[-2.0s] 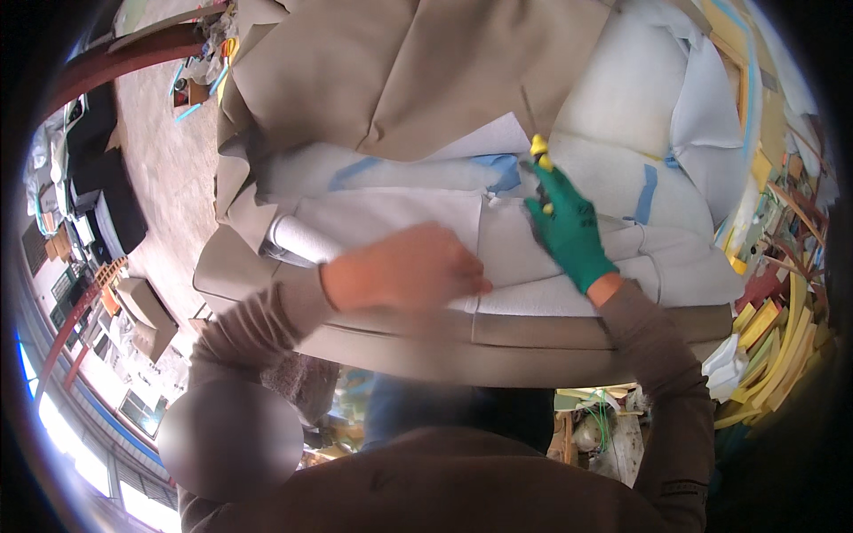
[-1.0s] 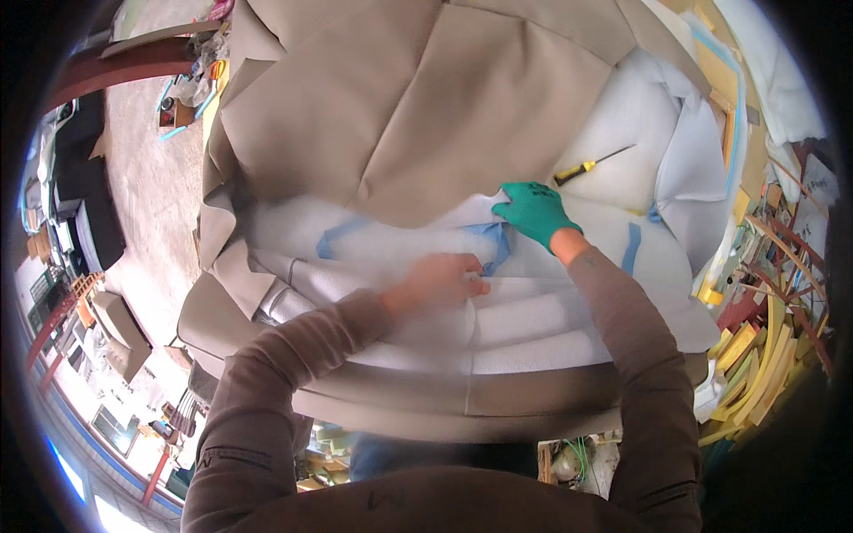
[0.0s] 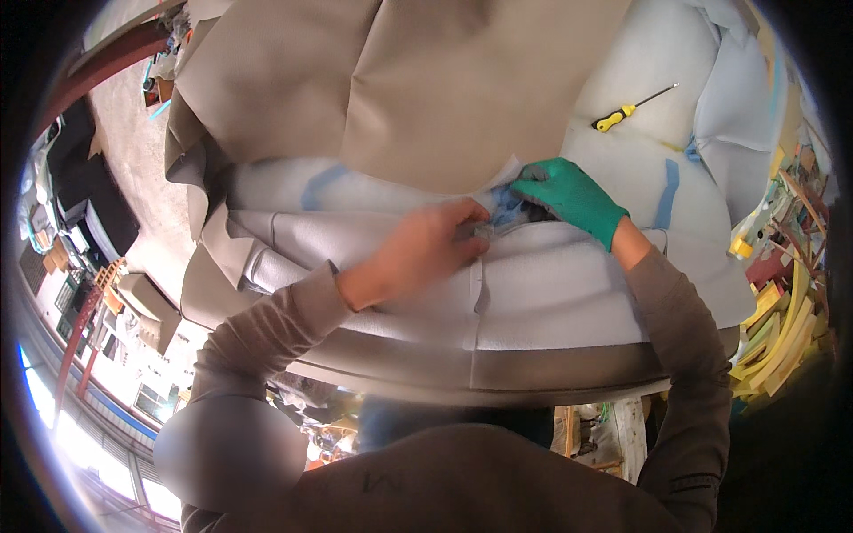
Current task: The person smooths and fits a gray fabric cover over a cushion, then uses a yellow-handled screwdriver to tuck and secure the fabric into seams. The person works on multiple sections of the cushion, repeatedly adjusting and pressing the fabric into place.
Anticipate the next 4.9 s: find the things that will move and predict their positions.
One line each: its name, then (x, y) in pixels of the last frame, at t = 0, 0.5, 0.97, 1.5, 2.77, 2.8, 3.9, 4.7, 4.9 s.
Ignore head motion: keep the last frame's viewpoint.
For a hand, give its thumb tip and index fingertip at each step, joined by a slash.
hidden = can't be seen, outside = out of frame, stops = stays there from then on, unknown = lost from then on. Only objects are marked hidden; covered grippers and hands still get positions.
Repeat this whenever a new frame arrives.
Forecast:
yellow-handled screwdriver: (626, 112) (626, 112) (626, 112) (626, 112) (626, 112) (626, 112) (588, 192) (562, 211) (565, 200)
gray fabric cover with pale backing: (476, 309) (476, 288) (485, 279) (488, 278) (476, 299) stops
blue fabric strap: (505, 204) (499, 161) (500, 155) (504, 153) (500, 170) (499, 170) (482, 177) (492, 181) (494, 182)
left hand: (482, 249)/(480, 223) (490, 198)/(473, 197) (489, 185)/(485, 180) (490, 187)/(484, 181) (483, 206)/(475, 201) (483, 207)/(475, 201) (470, 229)/(462, 221) (473, 236)/(464, 224) (472, 223)/(462, 217)
right hand: (518, 187)/(519, 188) (506, 144)/(517, 143) (499, 258)/(505, 193) (475, 370)/(477, 302) (638, 131)/(631, 102) (637, 132)/(630, 103) (569, 166)/(559, 172) (534, 194)/(530, 202) (540, 185)/(536, 193)

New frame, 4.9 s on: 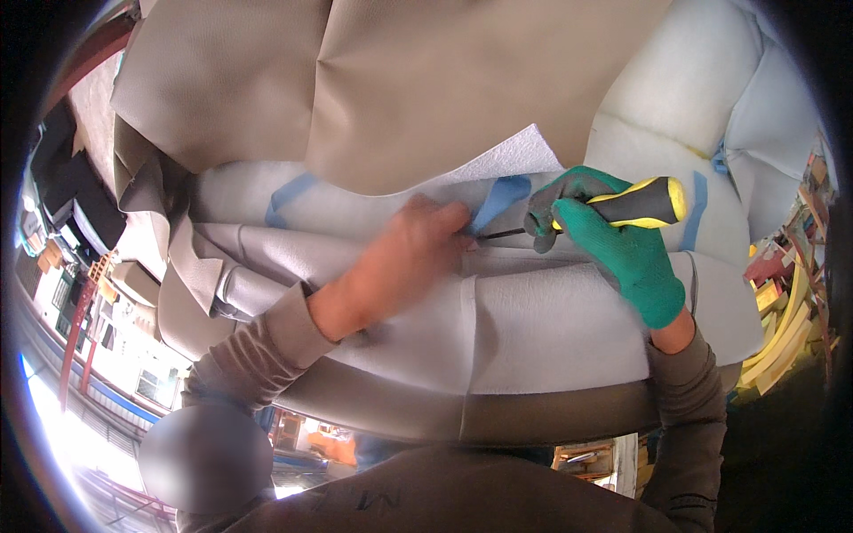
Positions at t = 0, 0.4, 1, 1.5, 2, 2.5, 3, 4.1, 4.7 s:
yellow-handled screwdriver: (580, 217) (579, 223) (576, 245) (574, 248) (576, 257) (586, 242) (573, 230) (604, 252) (599, 244)
blue fabric strap: (497, 199) (500, 196) (497, 195) (499, 193) (465, 206) (465, 204) (466, 201) (474, 193) (478, 191)
left hand: (468, 248)/(455, 239) (473, 238)/(462, 230) (462, 236)/(468, 189) (485, 278)/(477, 249) (466, 273)/(463, 255) (469, 274)/(453, 263) (471, 269)/(450, 251) (470, 267)/(458, 241) (474, 267)/(459, 246)
right hand: (556, 214)/(550, 222) (554, 217)/(558, 226) (544, 245)/(539, 233) (547, 259)/(539, 244) (564, 259)/(546, 256) (556, 245)/(543, 235) (547, 233)/(532, 233) (584, 256)/(565, 251) (579, 243)/(563, 242)

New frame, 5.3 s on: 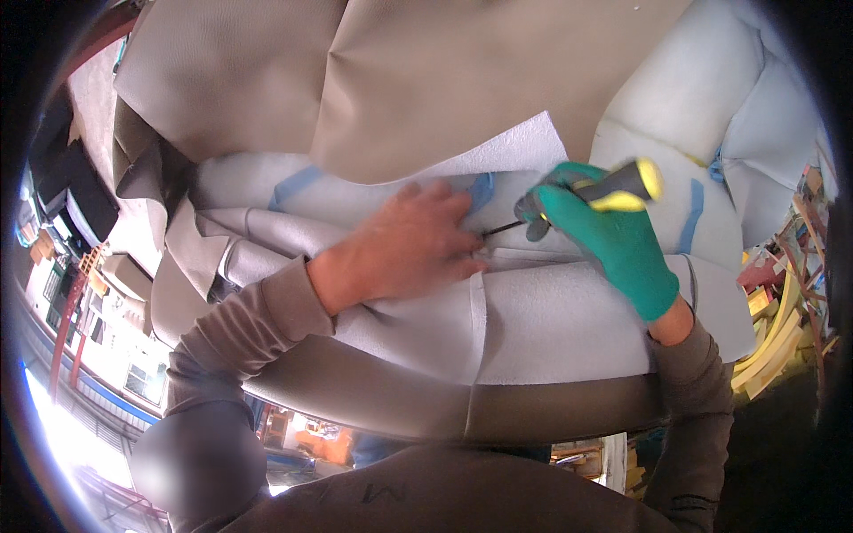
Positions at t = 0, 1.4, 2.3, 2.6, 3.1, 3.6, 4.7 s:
yellow-handled screwdriver: (570, 205) (524, 210) (582, 255) (602, 236) (601, 239) (630, 236) (567, 223)
blue fabric strap: (480, 191) (480, 189) (483, 198) (485, 200) (461, 194) (482, 200) (485, 221)
left hand: (472, 269)/(470, 251) (462, 225)/(461, 219) (457, 240)/(447, 239) (455, 274)/(454, 265) (457, 230)/(441, 220) (467, 262)/(461, 254) (474, 269)/(461, 259)
right hand: (545, 197)/(536, 201) (506, 214)/(504, 206) (585, 241)/(568, 223) (613, 221)/(594, 204) (605, 225)/(586, 212) (646, 222)/(625, 202) (554, 216)/(545, 215)

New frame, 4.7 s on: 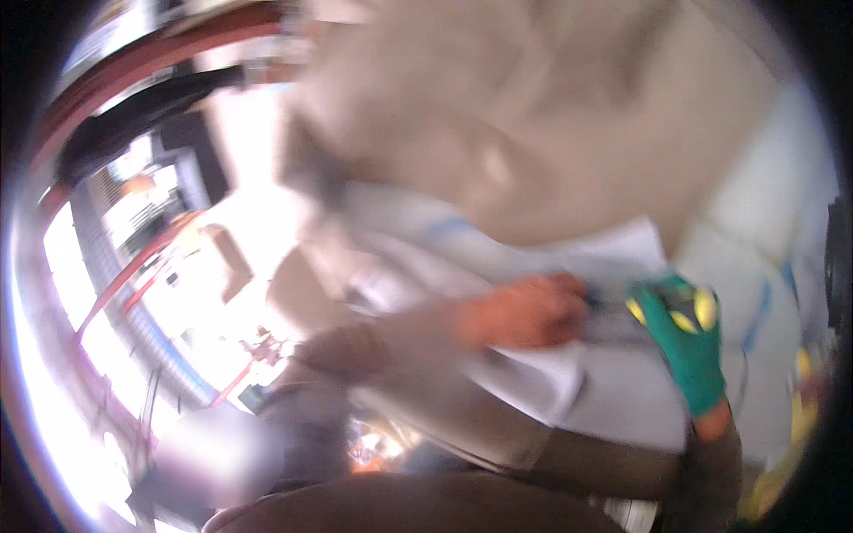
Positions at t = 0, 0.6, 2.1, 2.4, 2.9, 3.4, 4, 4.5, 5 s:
yellow-handled screwdriver: (653, 309) (631, 264) (641, 235) (618, 226) (633, 315) (634, 283) (601, 286) (665, 241) (631, 258)
gray fabric cover with pale backing: (560, 400) (559, 355) (557, 330) (551, 331) (555, 393) (554, 401) stops
blue fabric strap: (590, 296) hidden hidden hidden (586, 300) (586, 305) (587, 315) stops
left hand: (573, 334)/(564, 324) (599, 307)/(585, 295) (595, 287)/(588, 274) (585, 287)/(584, 277) (569, 331)/(563, 324) (572, 340)/(559, 330) (571, 346)/(561, 334) (570, 344)/(564, 333) (568, 346)/(569, 313)
right hand: (644, 301)/(638, 299) (618, 257)/(627, 270) (642, 210)/(645, 223) (610, 217)/(611, 220) (625, 320)/(617, 305) (623, 274)/(617, 272) (597, 259)/(597, 267) (660, 198)/(655, 219) (624, 233)/(624, 245)

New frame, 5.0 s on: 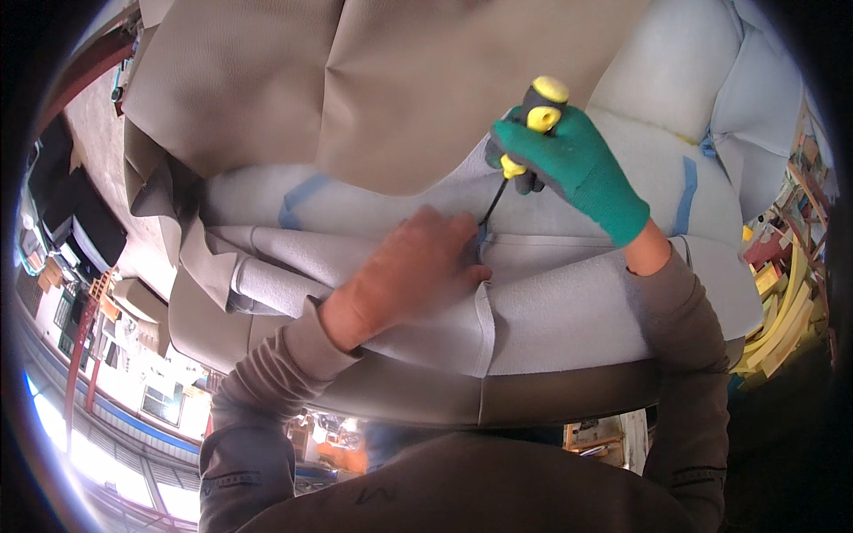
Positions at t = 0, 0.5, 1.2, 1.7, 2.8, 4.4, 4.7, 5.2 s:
yellow-handled screwdriver: (517, 160) (525, 156) (516, 166) (496, 196) (607, 274) (666, 322) (359, 209) (366, 236)
gray fabric cover with pale backing: (486, 340) (487, 340) (487, 340) (487, 340) (473, 241) (428, 349) (384, 342) (400, 339)
blue fabric strap: (481, 240) (473, 227) (474, 225) (473, 222) hidden hidden hidden hidden
blue fabric strap: (302, 202) (302, 202) (302, 202) (302, 202) (302, 202) (302, 202) (302, 202) (320, 180)
left hand: (477, 274)/(466, 240) (478, 272)/(472, 218) (475, 274)/(474, 213) (474, 271)/(469, 216) (396, 204)/(399, 174) (278, 299)/(276, 281) (255, 275)/(257, 266) (306, 198)/(301, 192)
right hand: (501, 135)/(506, 149) (509, 128)/(508, 141) (500, 141)/(502, 150) (476, 189)/(487, 190) (580, 283)/(601, 254) (616, 296)/(653, 261) (373, 225)/(343, 195) (370, 269)/(346, 232)

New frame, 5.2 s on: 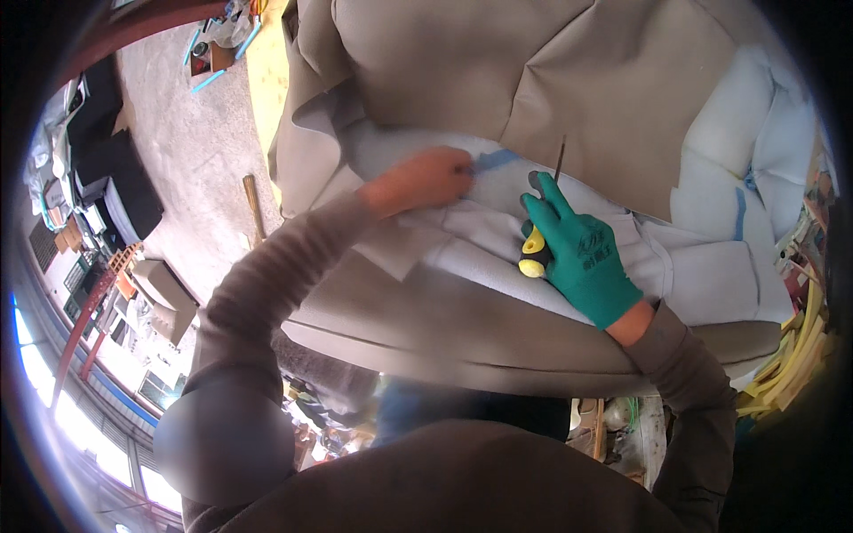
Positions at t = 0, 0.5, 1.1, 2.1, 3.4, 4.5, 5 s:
yellow-handled screwdriver: (546, 213) (540, 220) (554, 193) (543, 199) (543, 215) (548, 210) (546, 205)
gray fabric cover with pale backing: (566, 309) (555, 310) (556, 289) (572, 300) (546, 300) stops
blue fabric strap: (490, 161) (458, 105) (493, 100) (459, 134) (479, 161) (473, 162) (477, 155)
left hand: (472, 175)/(456, 172) (444, 106)/(441, 110) (476, 113)/(473, 110) (444, 169)/(429, 159) (446, 198)/(445, 186) (462, 208)/(432, 204) (462, 206)/(452, 198)
right hand: (540, 245)/(531, 206) (534, 247)/(524, 208) (550, 210)/(538, 176) (538, 224)/(529, 189) (542, 242)/(527, 203) (542, 229)/(531, 191) (542, 227)/(532, 189)

